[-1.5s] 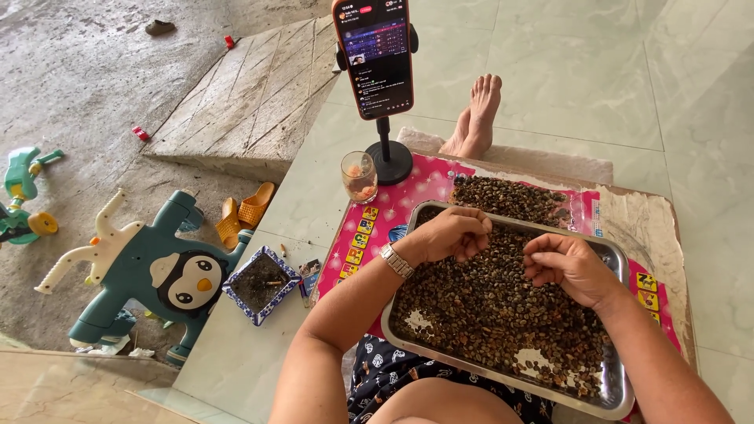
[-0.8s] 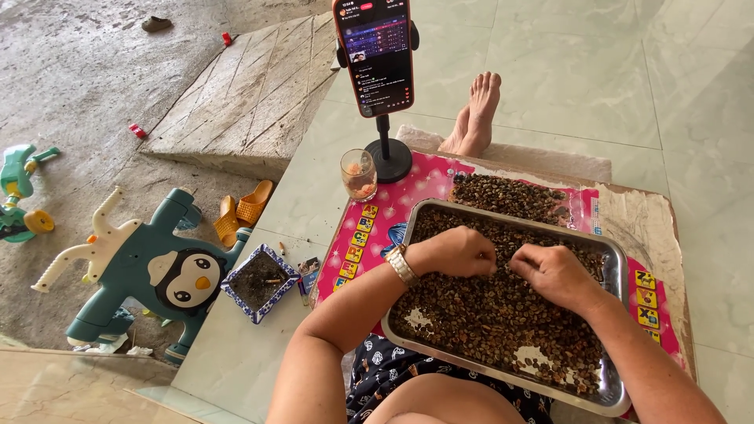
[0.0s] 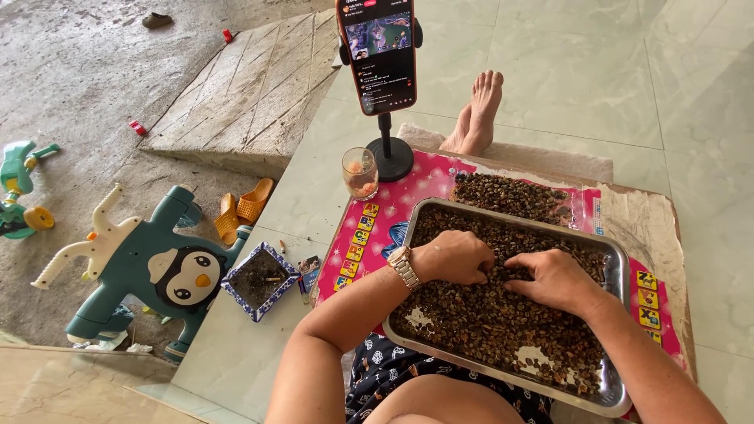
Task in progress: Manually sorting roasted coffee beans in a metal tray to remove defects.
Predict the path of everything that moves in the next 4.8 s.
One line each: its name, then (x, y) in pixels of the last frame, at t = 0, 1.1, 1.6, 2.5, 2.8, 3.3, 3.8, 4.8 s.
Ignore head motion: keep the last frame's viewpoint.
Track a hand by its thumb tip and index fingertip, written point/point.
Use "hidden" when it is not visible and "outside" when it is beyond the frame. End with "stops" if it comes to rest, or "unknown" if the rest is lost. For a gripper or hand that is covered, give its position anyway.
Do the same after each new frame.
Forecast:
left hand: (484, 279)/(481, 271) (494, 260)/(494, 257) (489, 274)/(478, 268) (488, 291)/(475, 289) (501, 258)/(497, 265) (485, 279)/(476, 278) stops
right hand: (508, 284)/(507, 269) (515, 266)/(515, 256) (511, 280)/(511, 278) (504, 293)/(503, 291) (524, 257)/(525, 273) (499, 286)/(498, 279) (507, 280)/(507, 283) (502, 291)/(502, 289)

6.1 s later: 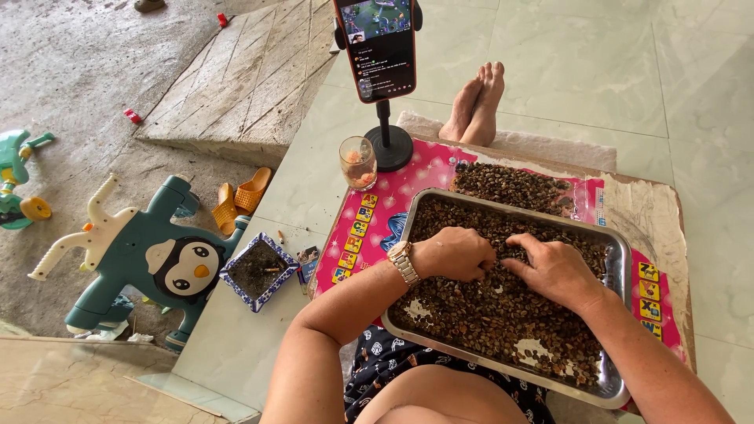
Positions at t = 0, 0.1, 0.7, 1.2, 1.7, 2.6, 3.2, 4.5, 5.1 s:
left hand: (482, 275)/(475, 271) (485, 271)/(475, 270) (488, 272)/(488, 260) (492, 265)/(485, 262) (491, 225)/(488, 233) (490, 268)/(478, 266) (488, 280)/(492, 266) (498, 261)/(496, 261) (489, 277)/(484, 274)
right hand: (507, 263)/(512, 247) (506, 272)/(508, 256) (539, 234)/(535, 246) (505, 265)/(509, 254) (508, 264)/(516, 266) (503, 286)/(504, 285) (537, 239)/(538, 258) (510, 263)/(507, 258) (507, 270)/(508, 274)

